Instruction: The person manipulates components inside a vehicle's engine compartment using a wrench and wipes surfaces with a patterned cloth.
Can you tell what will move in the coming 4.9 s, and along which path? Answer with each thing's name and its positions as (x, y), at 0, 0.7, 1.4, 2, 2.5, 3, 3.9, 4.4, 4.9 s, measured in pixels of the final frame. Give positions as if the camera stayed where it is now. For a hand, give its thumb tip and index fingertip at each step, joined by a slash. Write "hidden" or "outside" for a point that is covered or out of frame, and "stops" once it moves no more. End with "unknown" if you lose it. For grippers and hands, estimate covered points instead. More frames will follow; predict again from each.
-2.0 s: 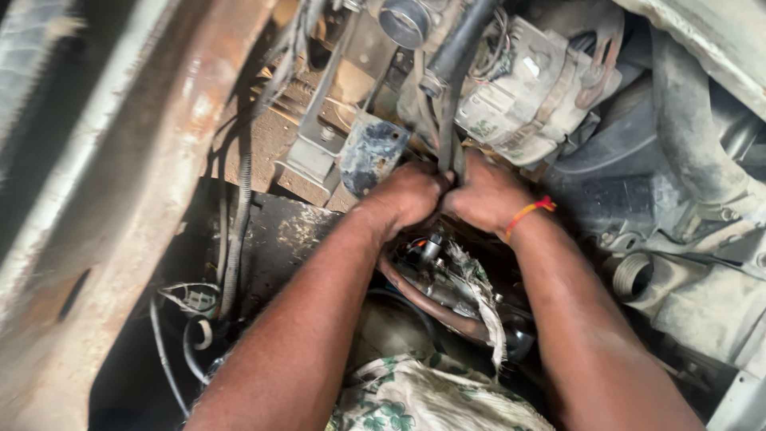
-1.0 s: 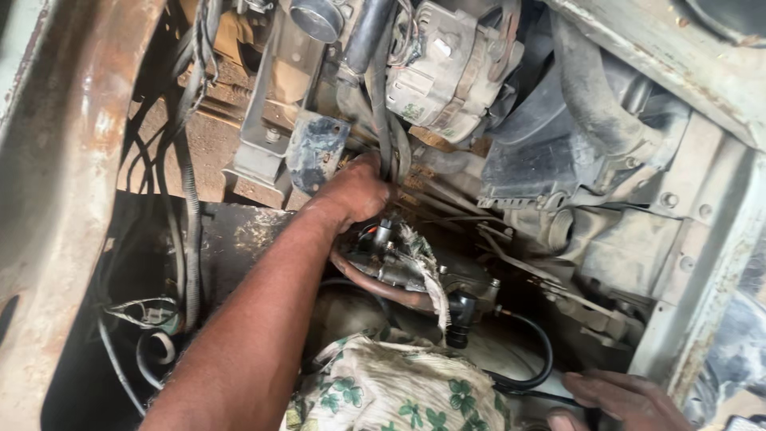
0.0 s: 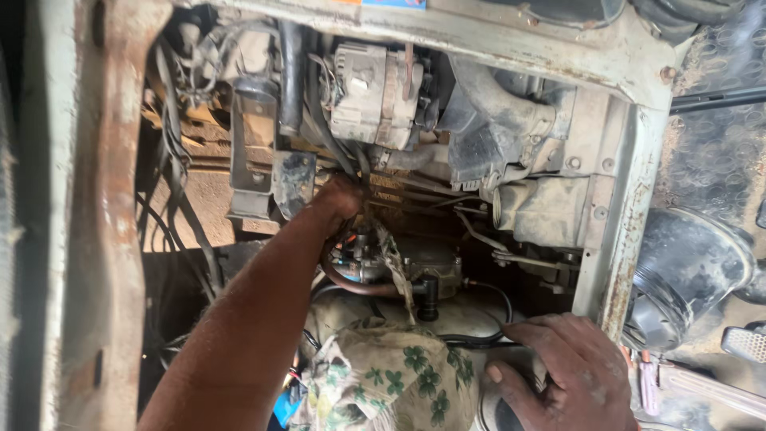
white cloth with green floral pattern: (389, 381) (389, 381) (389, 381) (389, 381) (389, 381) (389, 381) (389, 381) (389, 381) (395, 412)
left hand: (360, 192)/(361, 196) (366, 198)/(366, 198) (358, 193)/(359, 197) (368, 183)/(365, 185) (378, 189)/(366, 187) (362, 191)/(341, 190) (372, 165)/(357, 182) (361, 165)/(357, 178) (417, 406)/(390, 289)
right hand: (496, 367)/(513, 332) (487, 375)/(508, 341) (480, 377)/(503, 346) (482, 372)/(505, 340) (484, 372)/(503, 339) (484, 367)/(502, 335) (487, 367)/(500, 333) (492, 357)/(502, 326) (475, 374)/(497, 338)

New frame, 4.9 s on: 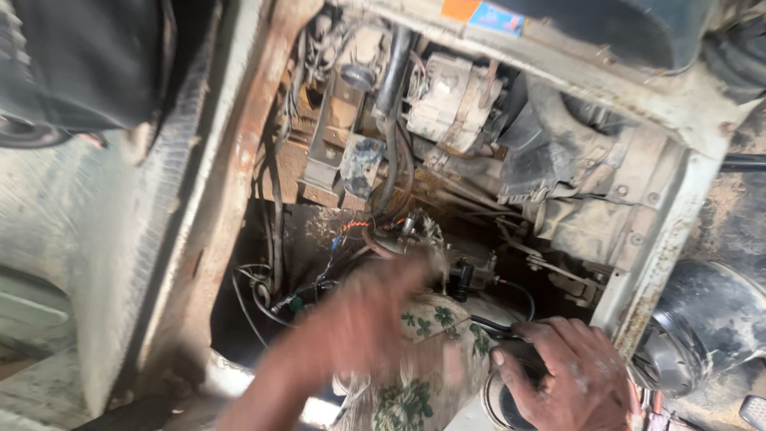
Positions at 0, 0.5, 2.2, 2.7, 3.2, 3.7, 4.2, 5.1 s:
white cloth with green floral pattern: (419, 365) (541, 402) (515, 269) (479, 270) (480, 255) (458, 240) (416, 263) (609, 258)
left hand: (447, 355)/(438, 260) outside/(562, 415) (265, 187)/(265, 172) (288, 174)/(287, 142) (288, 169)/(284, 129) (275, 157)/(263, 131) (271, 165)/(264, 136) (283, 174)/(262, 140)
right hand: (494, 353)/(520, 327) (510, 357)/(528, 316) (452, 221)/(444, 211) (436, 220)/(444, 217) (439, 215)/(432, 207) (456, 219)/(458, 206) (376, 247)/(373, 219) (620, 267)/(601, 248)

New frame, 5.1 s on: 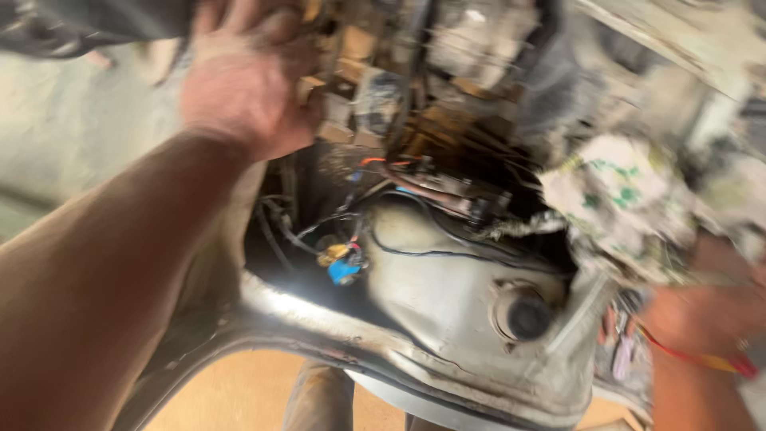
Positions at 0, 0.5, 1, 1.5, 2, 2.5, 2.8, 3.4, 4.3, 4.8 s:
white cloth with green floral pattern: (628, 210) (610, 278) (603, 242) (604, 241) (599, 240) (535, 339) (530, 383) stops
left hand: (314, 101)/(292, 59) (311, 88)/(302, 44) (442, 217)/(420, 204) (493, 237)/(458, 233) (488, 235)/(451, 213) (497, 237)/(444, 214) (457, 254)/(420, 229) (445, 239)/(411, 218) (440, 238)/(407, 214) (439, 237)/(408, 216)
right hand: (643, 217)/(623, 199) (618, 264)/(616, 245) (666, 242)/(660, 249) (673, 243)/(674, 250) (668, 238)/(670, 242) (526, 427)/(511, 350) (587, 428)/(579, 367) (471, 230)/(509, 213) (469, 234)/(522, 204) (467, 229)/(509, 196)

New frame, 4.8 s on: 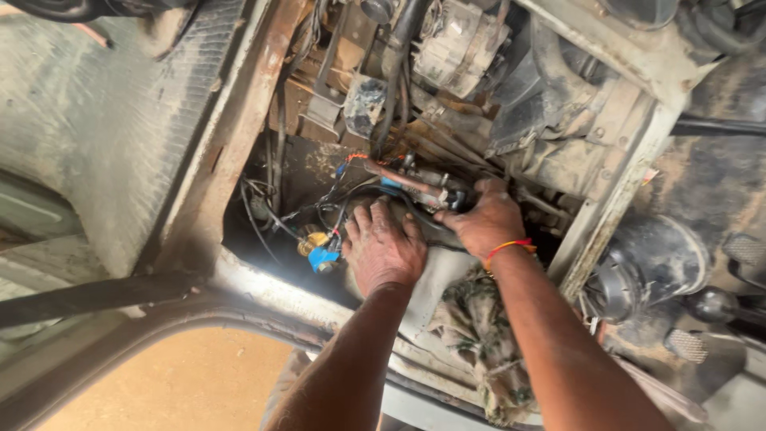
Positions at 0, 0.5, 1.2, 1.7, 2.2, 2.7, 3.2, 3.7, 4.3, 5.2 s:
left hand: (408, 216)/(379, 199) (406, 216)/(377, 199) (404, 214)/(378, 197) (404, 213)/(377, 195) (407, 212)/(379, 195) (407, 211)/(378, 193) (409, 212)/(381, 195) (404, 210)/(377, 194) (409, 210)/(381, 194) (468, 213)/(425, 210)
right hand: (435, 212)/(476, 184) (434, 214)/(478, 176) (431, 209)/(479, 175) (432, 207)/(476, 173) (444, 202)/(477, 177) (431, 211)/(469, 198) (431, 210)/(480, 184) (434, 209)/(479, 180) (449, 205)/(490, 171) (515, 243)/(528, 242)

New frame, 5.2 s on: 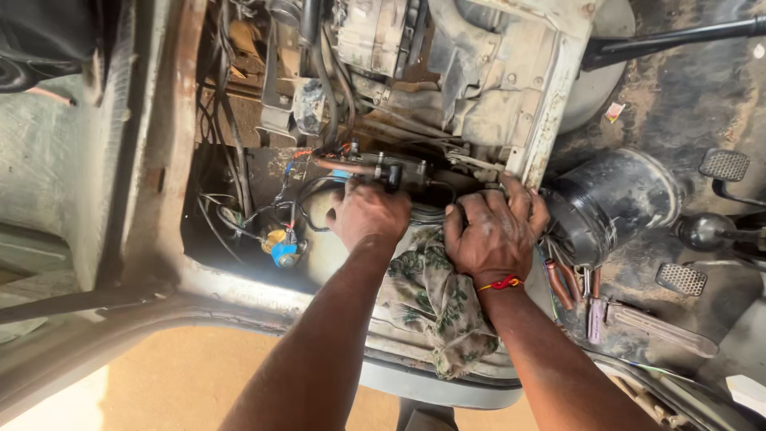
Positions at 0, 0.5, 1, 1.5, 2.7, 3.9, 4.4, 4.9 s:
left hand: (404, 192)/(370, 199) (399, 190)/(374, 193) (393, 199)/(366, 193) (385, 199)/(361, 184) (387, 199)/(368, 191) (396, 195)/(368, 194) (388, 192)/(368, 191) (388, 193)/(364, 191)

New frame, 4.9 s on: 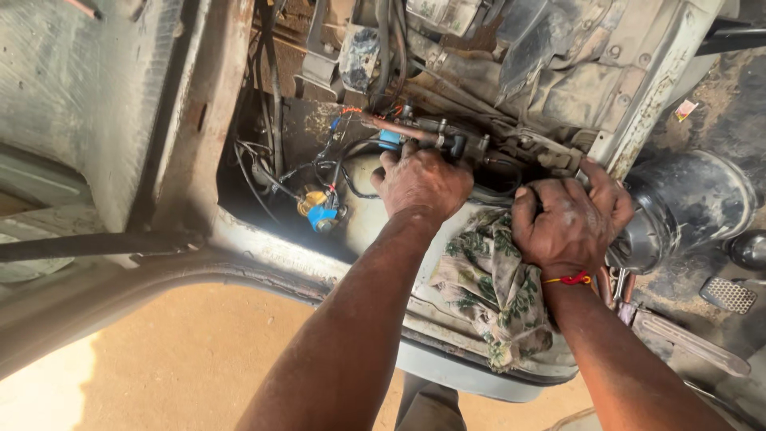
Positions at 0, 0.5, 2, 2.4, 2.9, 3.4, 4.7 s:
left hand: (463, 163)/(431, 158) (457, 169)/(431, 158) (468, 160)/(432, 154) (470, 168)/(434, 152) (473, 165)/(432, 156) (467, 167)/(423, 150) (429, 177)/(392, 154)
right hand: (528, 197)/(537, 195) (531, 195)/(539, 198) (532, 191)/(541, 193) (533, 192)/(542, 190) (530, 192)/(542, 188) (529, 191)/(541, 191) (444, 161)/(483, 162)

